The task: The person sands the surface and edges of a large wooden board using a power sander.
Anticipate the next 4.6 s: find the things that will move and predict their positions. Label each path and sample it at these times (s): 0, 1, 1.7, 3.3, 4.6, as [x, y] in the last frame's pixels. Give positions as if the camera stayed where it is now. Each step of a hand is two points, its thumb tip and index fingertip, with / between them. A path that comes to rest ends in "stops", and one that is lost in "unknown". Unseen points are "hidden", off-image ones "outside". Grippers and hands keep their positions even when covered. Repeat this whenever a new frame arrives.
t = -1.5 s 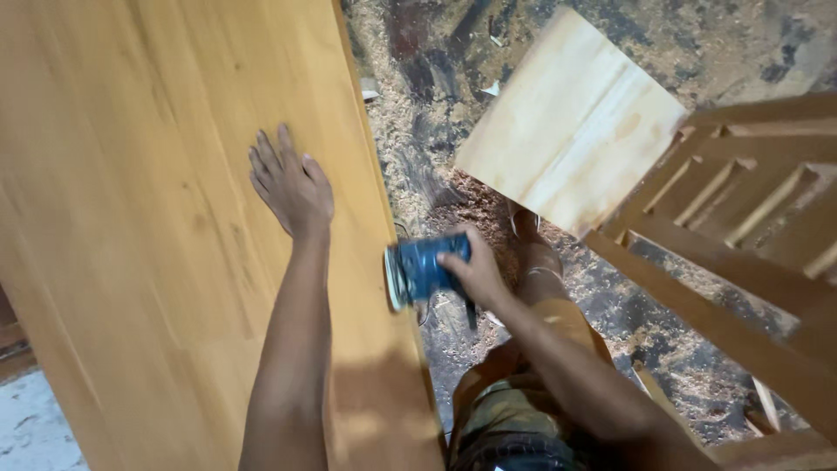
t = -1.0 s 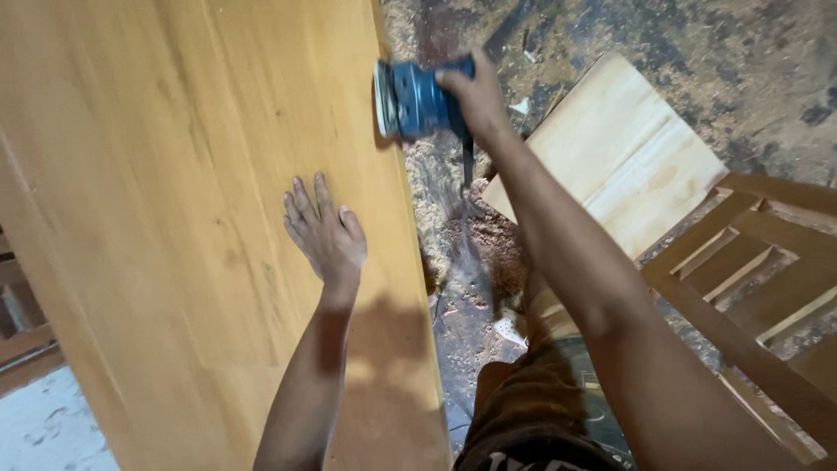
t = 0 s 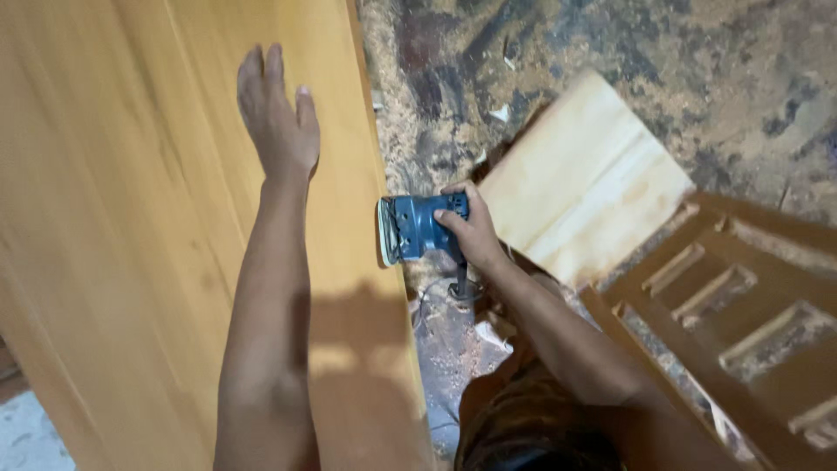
blue corded power sander: [420, 226] [405, 130] outside outside outside
left hand: [303, 96]/[273, 54] [301, 35]/outside [304, 34]/outside stops
right hand: [438, 214]/[445, 195] [422, 114]/[433, 95] outside outside outside

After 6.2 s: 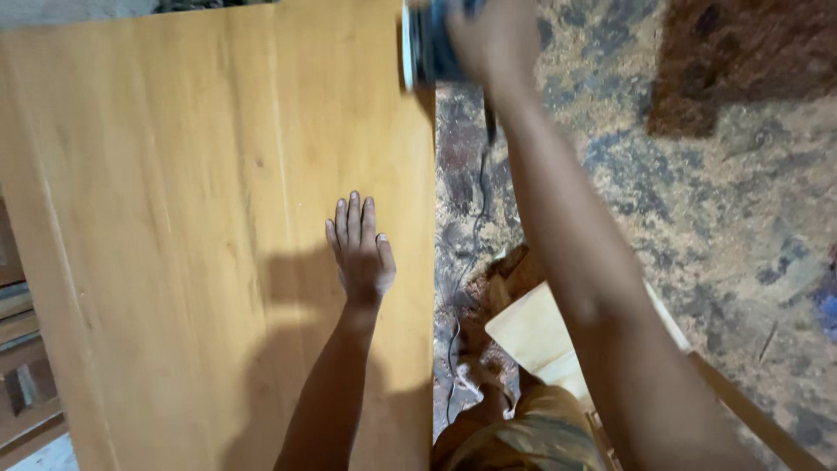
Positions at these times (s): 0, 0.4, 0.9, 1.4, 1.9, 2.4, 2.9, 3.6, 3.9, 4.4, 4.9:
blue corded power sander: [438, 43] [438, 288] [429, 137] [466, 57] [460, 312] [463, 155] [464, 262] outside outside [374, 403] [371, 404]
left hand: [380, 237]/[366, 200] [360, 239]/[359, 208] [362, 240]/[359, 208] [364, 237]/[359, 208] [371, 234]/[358, 203] [374, 238]/[356, 204] [370, 236]/[358, 203] outside outside outside/[450, 459] [451, 469]/[452, 465]
right hand: [454, 38]/[480, 24] [445, 304]/[460, 266] [441, 131]/[465, 92] [483, 53]/[496, 19] [475, 307]/[487, 284] [483, 139]/[493, 129] [481, 256]/[492, 232] outside outside [366, 403]/[381, 374] [355, 400]/[378, 373]

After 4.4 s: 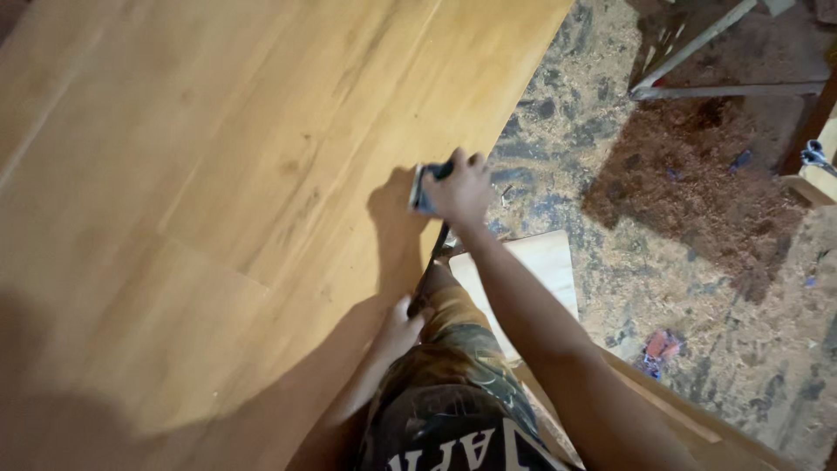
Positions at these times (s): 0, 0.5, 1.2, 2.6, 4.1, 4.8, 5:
blue corded power sander: [430, 187] [432, 183] [464, 151] outside [519, 15] [531, 18] [514, 40]
left hand: [426, 311]/[423, 301] [413, 317]/[410, 321] [410, 291]/[409, 284] [519, 133]/[522, 138] [512, 12]/[492, 20] outside [524, 2]/[492, 27]
right hand: [429, 180]/[455, 163] [428, 169]/[457, 157] [465, 137]/[497, 126] outside [525, 27]/[507, 14] [534, 25]/[518, 11] [520, 50]/[501, 35]

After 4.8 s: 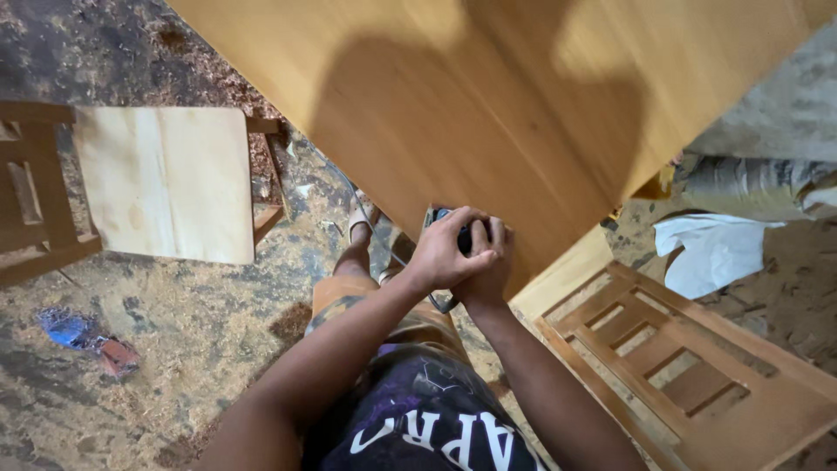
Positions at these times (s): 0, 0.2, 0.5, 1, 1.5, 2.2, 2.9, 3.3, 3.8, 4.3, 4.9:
blue corded power sander: [455, 234] [434, 205] [408, 160] [495, 275] [478, 237] [380, 116] [545, 321] [599, 351] [595, 337] [502, 318] [568, 235]
left hand: [492, 256]/[482, 217] [468, 220]/[458, 184] [436, 162]/[426, 138] [527, 281]/[515, 253] [514, 251]/[501, 215] [401, 121]/[392, 102] [556, 243]/[564, 223] [458, 330]/[467, 321] [401, 254]/[412, 257] [477, 227]/[482, 235] [571, 146]/[565, 110]
right hand: [448, 239]/[468, 222] [421, 210]/[444, 190] [391, 163]/[410, 136] [487, 269]/[507, 241] [466, 239]/[489, 217] [367, 128]/[380, 97] [530, 335]/[562, 326] [598, 372]/[608, 362] [601, 354]/[608, 336] [512, 330]/[518, 312] [582, 245]/[586, 233]

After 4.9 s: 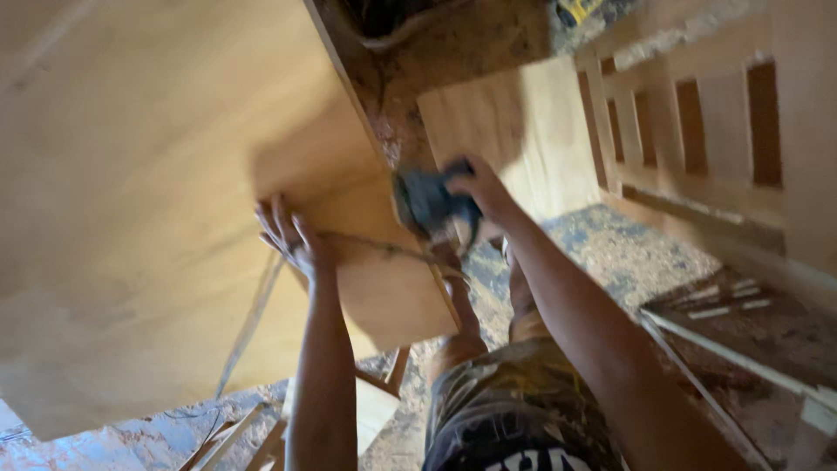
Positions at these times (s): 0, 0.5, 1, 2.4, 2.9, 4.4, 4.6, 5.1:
blue corded power sander: [430, 199] [366, 35] [391, 107] [440, 222] [459, 252] [457, 260] [480, 308] [484, 315]
left hand: [295, 216]/[277, 196] [355, 223]/[310, 185] [357, 217]/[311, 183] [342, 145]/[304, 122] stops
right hand: [450, 185]/[447, 166] [384, 12]/outside [414, 95]/[414, 75] [465, 218]/[456, 189] [479, 247]/[468, 215] [480, 264]/[471, 233] [500, 309]/[491, 274] [503, 315]/[494, 281]

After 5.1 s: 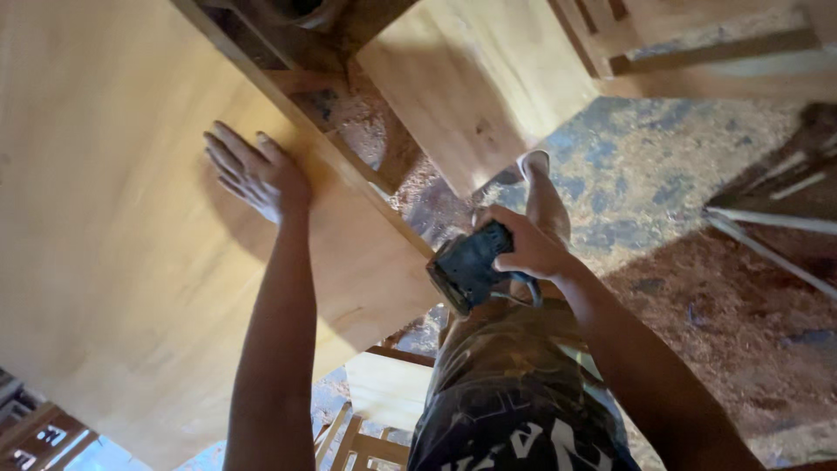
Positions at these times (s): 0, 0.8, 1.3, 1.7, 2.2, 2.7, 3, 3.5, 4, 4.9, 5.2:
blue corded power sander: [469, 267] [288, 74] outside [270, 47] outside outside outside outside outside outside outside
left hand: [259, 135]/[213, 125] [264, 136]/[209, 124] [264, 137]/[214, 127] [238, 112]/[186, 98] [155, 63]/[101, 52] [150, 59]/[97, 51] [152, 61]/[98, 52] [152, 62]/[97, 51] [151, 63]/[98, 53] [146, 75]/[103, 54] [145, 78]/[102, 57]
right hand: [490, 260]/[470, 226] [309, 58]/[296, 28] outside [292, 47]/[275, 16] outside outside outside outside outside [150, 14]/outside outside

